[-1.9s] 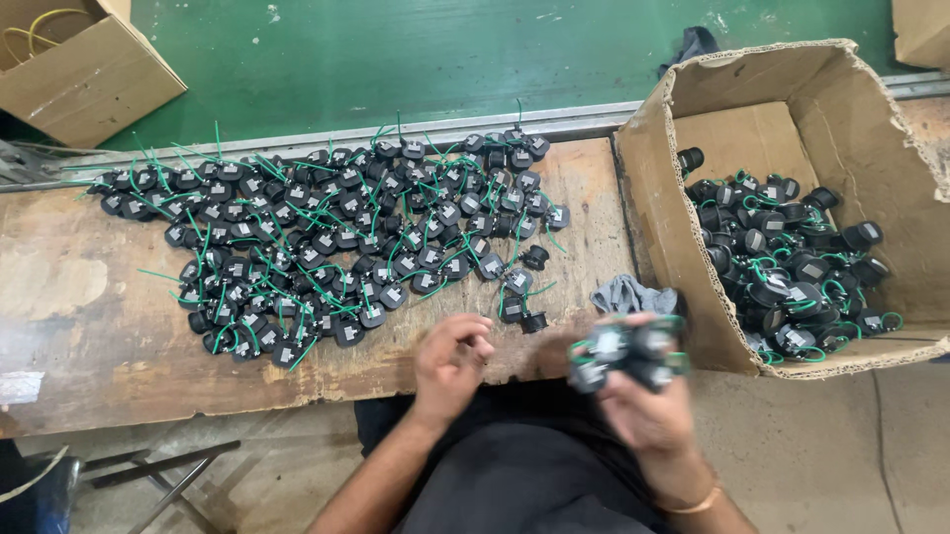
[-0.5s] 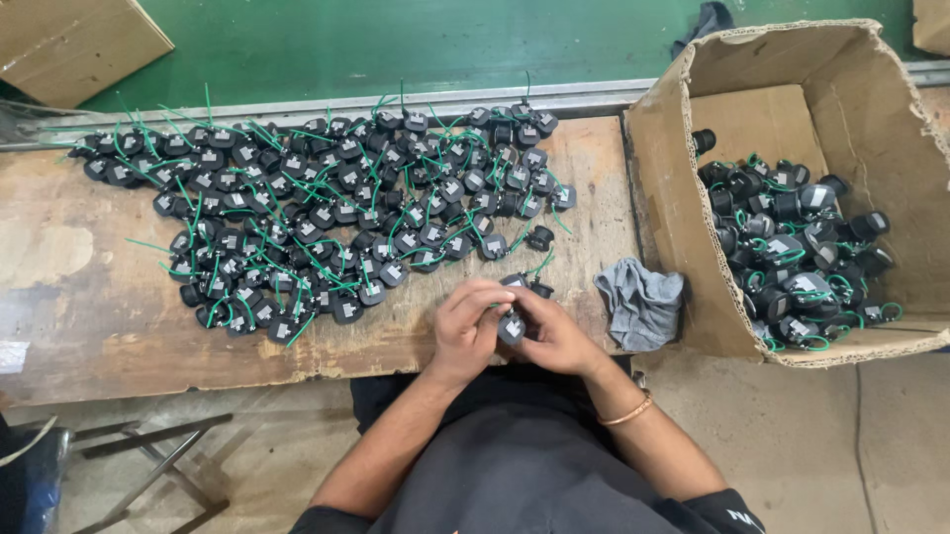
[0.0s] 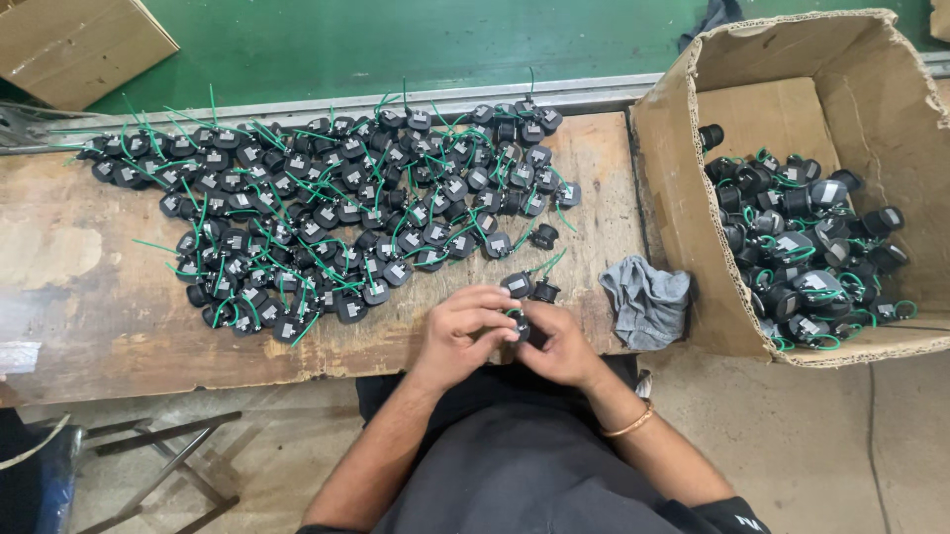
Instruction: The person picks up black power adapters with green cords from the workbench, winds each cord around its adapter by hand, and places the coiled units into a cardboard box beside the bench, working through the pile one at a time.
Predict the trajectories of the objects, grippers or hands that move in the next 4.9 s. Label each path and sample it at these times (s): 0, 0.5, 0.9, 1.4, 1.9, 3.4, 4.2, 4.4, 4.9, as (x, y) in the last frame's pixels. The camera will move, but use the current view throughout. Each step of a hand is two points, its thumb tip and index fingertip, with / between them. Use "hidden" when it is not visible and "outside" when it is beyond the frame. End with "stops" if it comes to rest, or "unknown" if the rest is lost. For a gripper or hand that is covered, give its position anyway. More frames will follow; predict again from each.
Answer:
bunch of black adapters with green cords: (515, 325) (525, 351) (528, 331) (534, 330) (532, 336) (528, 336) (530, 337) (555, 344) (574, 323)
black adapter with green cord: (517, 285) (517, 285) (517, 285) (517, 285) (517, 285) (526, 336) hidden hidden hidden
black adapter with green cord: (545, 292) (545, 292) (545, 292) (545, 292) (545, 292) (545, 292) (545, 292) (545, 292) (548, 315)
left hand: (510, 333)/(508, 324) (523, 274)/(520, 229) (472, 278)/(489, 252) (521, 333)/(528, 318) (538, 322)/(512, 314) (525, 313)/(521, 300) (528, 307)/(513, 306) (536, 305)/(548, 269) (518, 296)/(524, 286)
right hand: (515, 344)/(508, 319) (503, 354)/(511, 339) (513, 337)/(506, 305) (503, 344)/(509, 314) (510, 346)/(519, 318) (508, 352)/(512, 318) (508, 351)/(517, 321) (528, 360)/(536, 326) (542, 324)/(560, 313)

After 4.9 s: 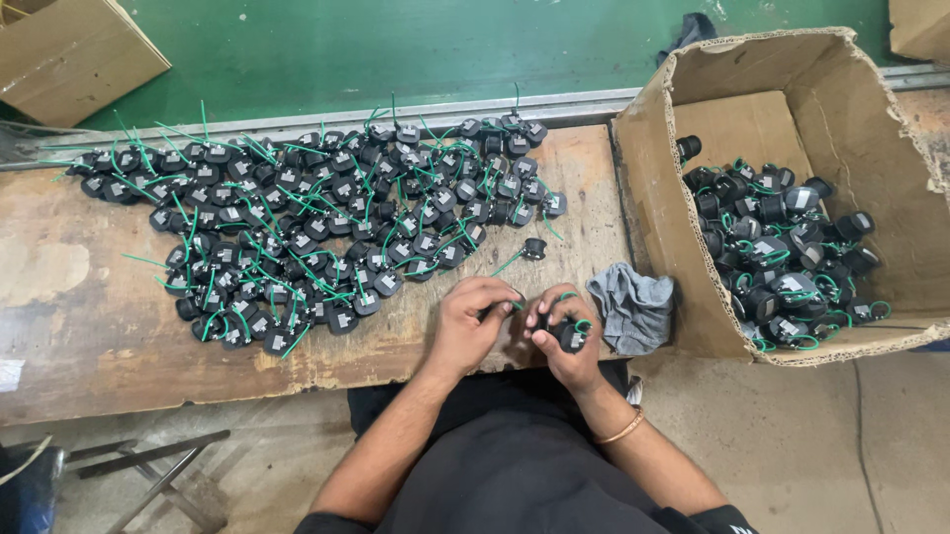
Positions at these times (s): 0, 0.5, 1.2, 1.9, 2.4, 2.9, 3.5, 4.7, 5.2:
bunch of black adapters with green cords: (564, 331) (542, 341) (533, 345) (567, 303) (546, 318) (548, 319) (548, 318) (549, 295) (548, 305)
black adapter with green cord: (533, 249) (533, 249) (533, 249) (513, 279) (530, 332) (528, 340) (527, 331) hidden hidden
left hand: (509, 305)/(514, 295) (519, 326)/(534, 318) (522, 324)/(501, 313) (500, 279)/(498, 277) (505, 298)/(514, 292) (531, 323)/(514, 320) (440, 284)/(408, 248) (513, 297)/(501, 296) (523, 288)/(515, 286)
right hand: (532, 332)/(550, 321) (504, 353)/(518, 298) (502, 354)/(508, 324) (566, 309)/(559, 279) (545, 333)/(530, 294) (539, 334)/(532, 299) (541, 336)/(534, 296) (551, 318)/(554, 268) (532, 330)/(547, 278)

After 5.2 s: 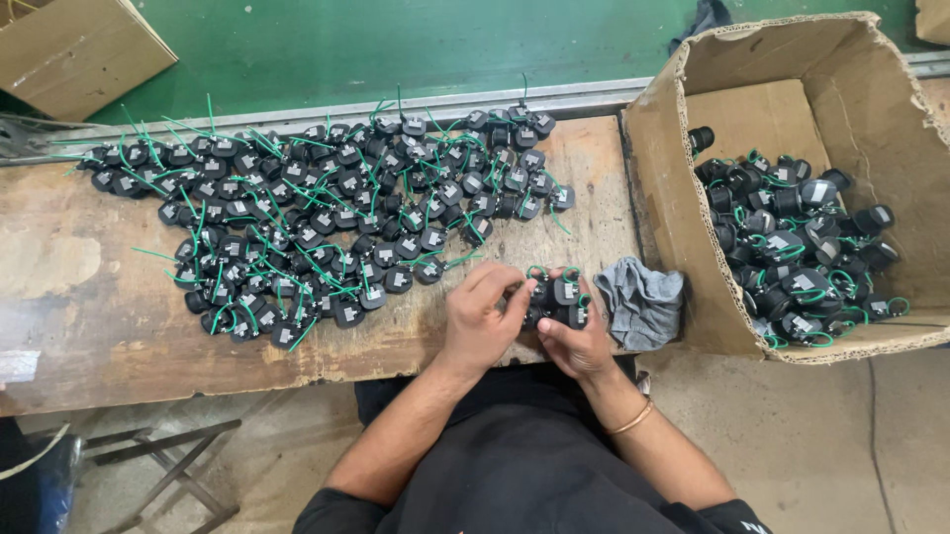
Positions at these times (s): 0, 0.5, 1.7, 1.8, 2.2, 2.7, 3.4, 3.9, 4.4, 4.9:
bunch of black adapters with green cords: (555, 300) (563, 298) (536, 305) (539, 308) (545, 298) (538, 304) (828, 264) hidden hidden hidden
left hand: (530, 282)/(521, 280) (532, 313)/(525, 302) (514, 294)/(514, 279) (525, 293)/(525, 277) (527, 319)/(526, 302) (514, 324)/(501, 312) (459, 306)/(446, 289) (473, 321)/(477, 299) (501, 341)/(497, 325) (475, 316)/(474, 308)
right hand: (539, 325)/(554, 272) (555, 318)/(568, 269) (535, 328)/(524, 263) (532, 328)/(524, 270) (523, 323)/(534, 258) (511, 327)/(531, 268) (748, 258)/(860, 214) (700, 266)/(721, 238) (487, 351)/(474, 308) (488, 351)/(480, 315)

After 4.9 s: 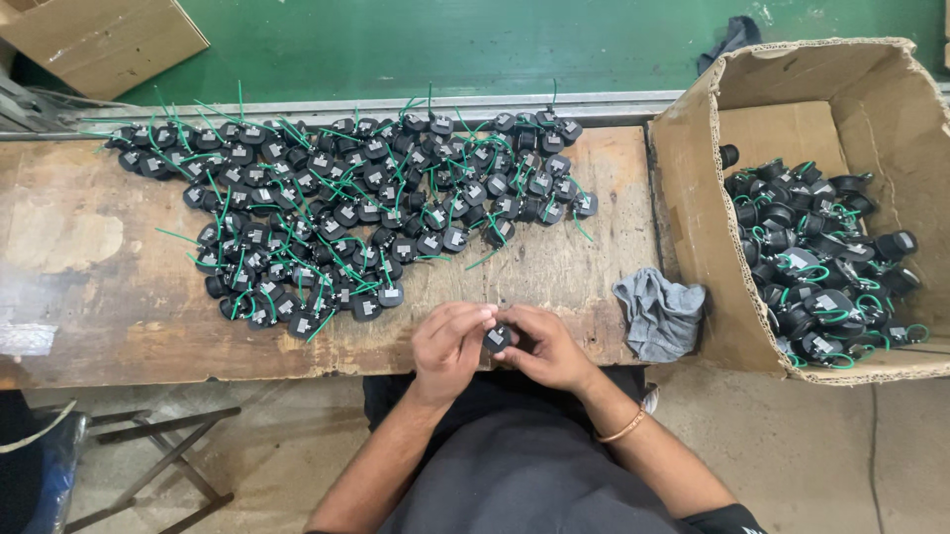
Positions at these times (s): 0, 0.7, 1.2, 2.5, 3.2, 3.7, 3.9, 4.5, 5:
bunch of black adapters with green cords: (499, 338) (505, 334) (506, 330) (514, 336) (537, 310) (521, 326) (520, 319) (532, 341) (541, 333)
left hand: (488, 318)/(488, 310) (474, 306)/(468, 291) (424, 273)/(429, 250) (493, 324)/(478, 324) (456, 291)/(467, 279) (506, 322)/(510, 308) (510, 327)/(502, 314) (489, 281)/(477, 227) (473, 292)/(471, 282)
right hand: (497, 353)/(492, 317) (497, 348)/(505, 323) (504, 347)/(496, 315) (498, 342)/(508, 322) (511, 323)/(516, 292) (504, 343)/(507, 306) (502, 337)/(511, 306) (496, 349)/(522, 329) (501, 342)/(520, 318)

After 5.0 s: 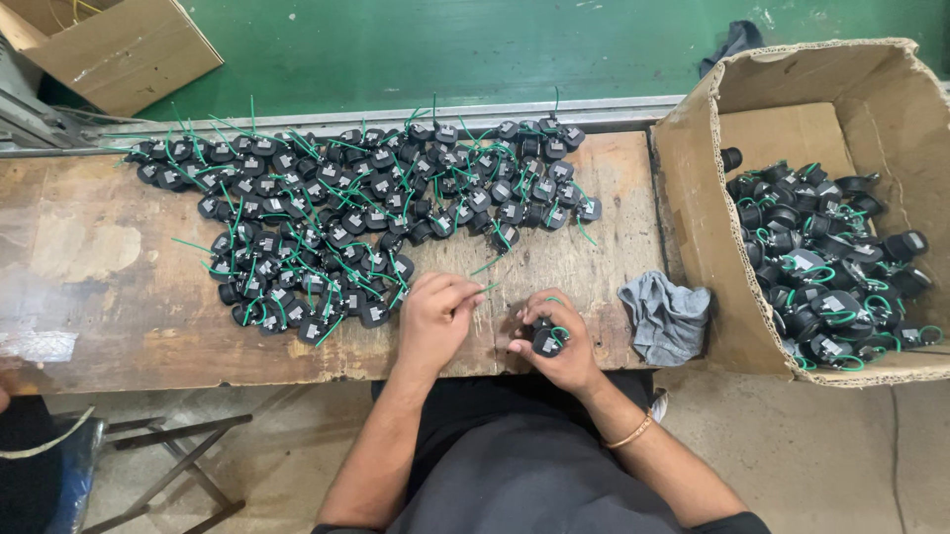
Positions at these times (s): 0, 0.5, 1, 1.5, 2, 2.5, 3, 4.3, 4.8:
bunch of black adapters with green cords: (548, 338) (544, 345) (531, 349) (552, 325) (553, 326) (552, 325) (551, 326) (549, 331) (554, 320)
left hand: (479, 298)/(478, 288) (520, 334)/(526, 324) (505, 341)/(486, 330) (445, 304)/(429, 275) (419, 311)/(403, 295) (313, 298)/(247, 276) (412, 307)/(350, 281) (341, 302)/(300, 276) (378, 318)/(381, 327)
right hand: (508, 347)/(527, 323) (515, 353)/(524, 321) (509, 355)/(511, 327) (533, 346)/(531, 313) (533, 347)/(533, 316) (532, 348)/(533, 317) (529, 349)/(531, 319) (525, 354)/(523, 325) (554, 334)/(542, 301)

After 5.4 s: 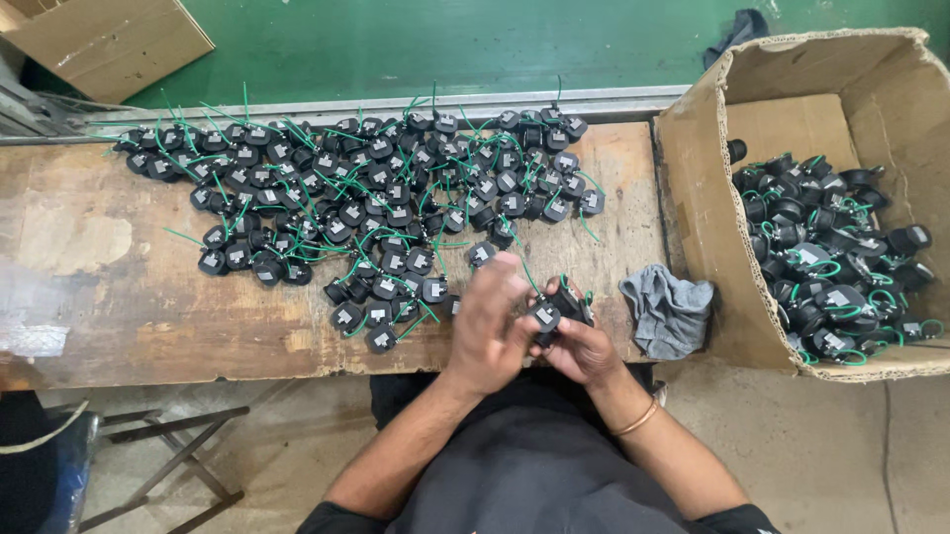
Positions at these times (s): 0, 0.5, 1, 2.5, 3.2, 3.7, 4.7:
bunch of black adapters with green cords: (558, 311) (560, 311) (546, 326) (540, 320) (715, 321) hidden hidden
left hand: (533, 318)/(523, 277) (517, 318)/(523, 306) (472, 344)/(451, 336) (520, 320)/(501, 321) (505, 331)/(496, 325) (504, 332)/(497, 330) (415, 334)/(418, 325)
right hand: (561, 322)/(547, 281) (557, 326)/(557, 292) (538, 347)/(538, 308) (515, 338)/(538, 296) (670, 341)/(726, 302) (779, 270)/(835, 244) (508, 337)/(501, 326)

